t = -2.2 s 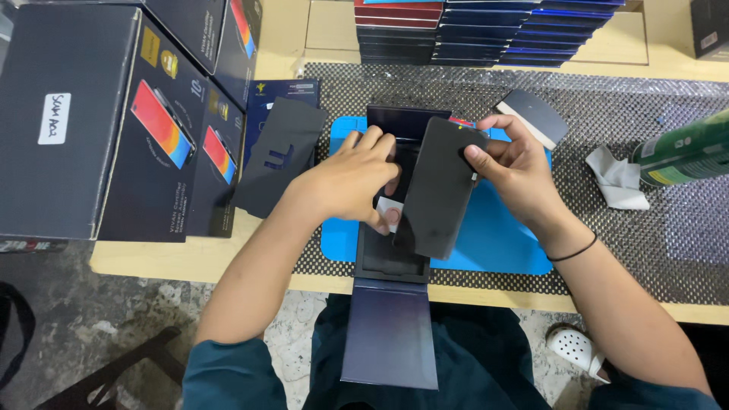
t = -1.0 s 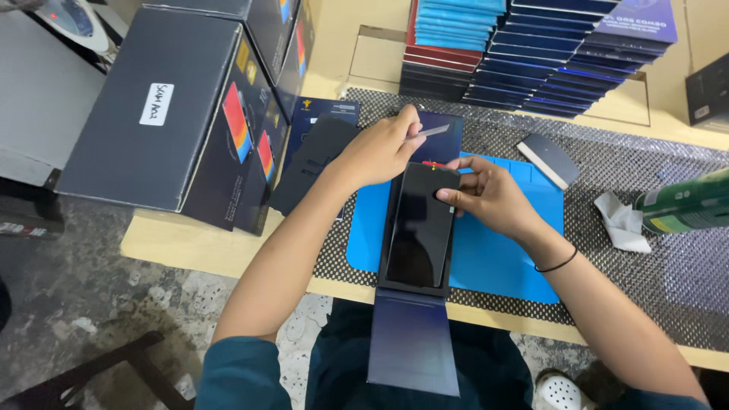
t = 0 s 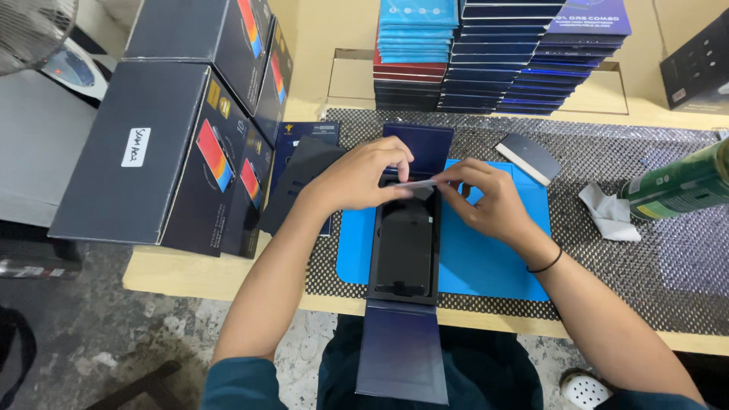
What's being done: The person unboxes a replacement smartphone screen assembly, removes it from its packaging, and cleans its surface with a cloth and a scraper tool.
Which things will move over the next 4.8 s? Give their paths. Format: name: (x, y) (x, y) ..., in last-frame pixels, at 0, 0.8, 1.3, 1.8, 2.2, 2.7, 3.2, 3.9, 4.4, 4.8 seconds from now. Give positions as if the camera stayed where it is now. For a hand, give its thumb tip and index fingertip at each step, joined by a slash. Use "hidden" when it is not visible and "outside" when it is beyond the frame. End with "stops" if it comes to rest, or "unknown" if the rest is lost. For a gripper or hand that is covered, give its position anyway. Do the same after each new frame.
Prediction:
small white card with red circle: (417, 183) (442, 166) (455, 162) (469, 164) (482, 167) stops
black foam insert cover: (302, 186) (343, 182) (406, 233) (412, 238) (411, 237) (404, 244) (404, 244) hidden hidden hidden
navy Flyco inner box with flaps: (406, 244) (406, 244) (406, 244) (406, 244) (416, 241) (411, 240) (404, 242) (408, 237) (414, 236) (425, 227)
left hand: (408, 195)/(399, 182) (363, 134)/(339, 123) (416, 189)/(390, 185) (418, 205)/(400, 182) (399, 226)/(383, 173) (399, 193)/(407, 182) (401, 201)/(403, 188) (401, 218)/(405, 171) (410, 230)/(423, 152) (388, 133)/(366, 103)
right hand: (442, 186)/(432, 179) (458, 164)/(458, 162) (475, 161)/(472, 158) (492, 162)/(489, 158) (492, 164)/(483, 137) (454, 215)/(443, 207) (431, 336)/(393, 308) (418, 254)/(432, 174) (423, 255)/(435, 166) (437, 219)/(448, 154)

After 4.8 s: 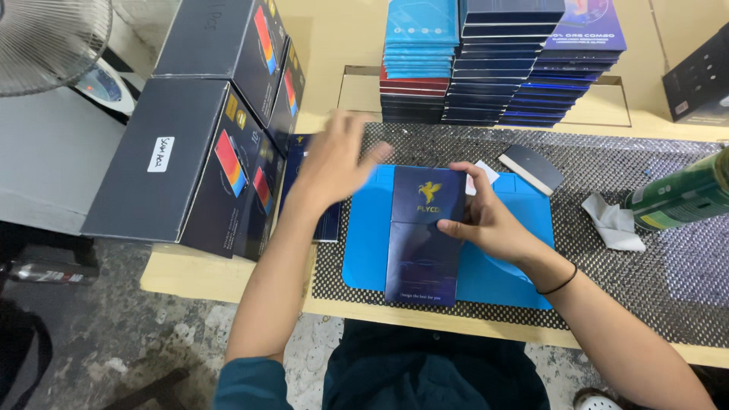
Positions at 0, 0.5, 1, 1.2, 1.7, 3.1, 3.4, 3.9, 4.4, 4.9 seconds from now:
navy Flyco inner box with flaps: (426, 235) (472, 173) (570, 112) (577, 112) (574, 115) (484, 159) (475, 160) (464, 174) hidden hidden
navy OE packaging sleeve: (301, 182) (320, 202) (420, 201) (439, 204) (427, 195) (405, 191) (403, 192) (405, 195) (364, 190) (328, 191)
left hand: (391, 146)/(371, 118) (376, 166)/(336, 139) (449, 206)/(421, 133) (478, 227)/(453, 161) (472, 216)/(453, 153) (466, 213)/(456, 155) (462, 211)/(453, 154) (457, 209)/(455, 158) (415, 185)/(389, 140) (368, 201)/(341, 155)
right hand: (439, 228)/(450, 166) (499, 164)/(543, 116) (609, 132)/(689, 121) (614, 129)/(720, 118) (600, 133)/(716, 119) (483, 184)/(558, 146) (490, 181)/(539, 150) (452, 213)/(477, 186) (448, 207)/(462, 169) (437, 219)/(435, 196)

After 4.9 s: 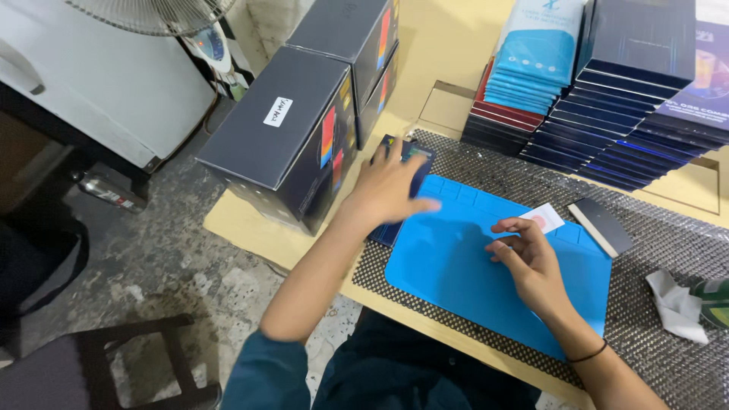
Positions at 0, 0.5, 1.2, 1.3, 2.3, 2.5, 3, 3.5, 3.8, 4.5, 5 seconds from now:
small white card with red circle: (543, 219) (543, 219) (543, 219) (543, 219) hidden hidden (559, 221) stops
navy OE packaging sleeve: (399, 188) (384, 191) (372, 180) (377, 177) (383, 183) stops
navy OE packaging sleeve: (641, 34) (641, 34) (641, 34) (641, 34) (641, 34) (641, 34) (641, 34) (652, 30) (664, 76) (505, 227) (499, 267)
left hand: (437, 208)/(421, 158) (391, 251)/(405, 229) (381, 238)/(392, 219) (385, 238)/(393, 220) (544, 227)/(528, 227) (544, 229)/(531, 228) (552, 230)/(550, 226) (552, 230)/(548, 225) (537, 182)/(543, 203) (502, 164)/(503, 152) (518, 209)/(498, 203)
right hand: (496, 246)/(499, 223) (493, 249)/(487, 233) (490, 250)/(485, 236) (487, 246)/(482, 235) (545, 208)/(536, 212) (546, 206)/(538, 206) (668, 108)/outside (671, 96)/(690, 72) (689, 159)/(713, 142) (516, 298)/(533, 259) (511, 340)/(500, 287)

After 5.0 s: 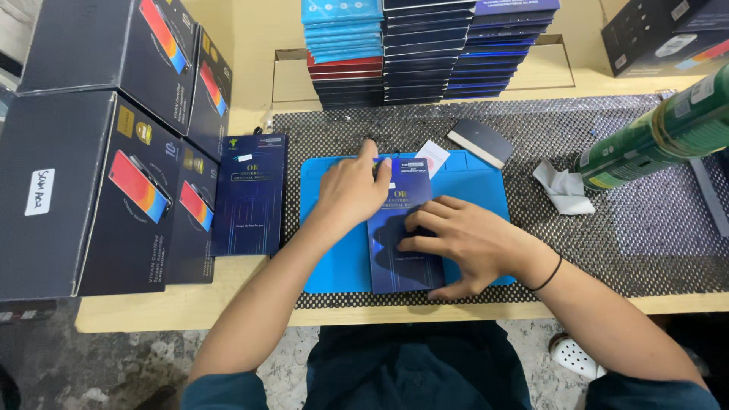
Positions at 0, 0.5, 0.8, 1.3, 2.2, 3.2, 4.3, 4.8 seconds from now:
left hand: (392, 163)/(376, 162) (375, 152)/(375, 167) (379, 147)/(374, 173) (379, 158)/(375, 170) (386, 164)/(370, 171) (387, 166)/(374, 167) (396, 178)/(381, 169) (399, 188)/(372, 152)
right hand: (430, 296)/(403, 250) (429, 300)/(401, 250) (433, 312)/(402, 249) (429, 310)/(405, 251) (424, 296)/(403, 252) (424, 294)/(406, 258) (421, 301)/(382, 251) (419, 293)/(378, 261)

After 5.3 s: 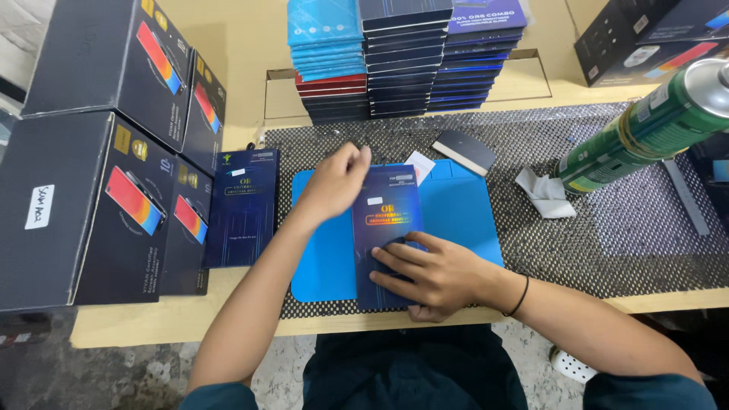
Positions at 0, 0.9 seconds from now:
navy OE packaging sleeve: (387, 236) (386, 253)
left hand: (373, 151)/(364, 174) (351, 142)/(351, 140)
right hand: (413, 299)/(374, 275) (395, 333)/(377, 304)

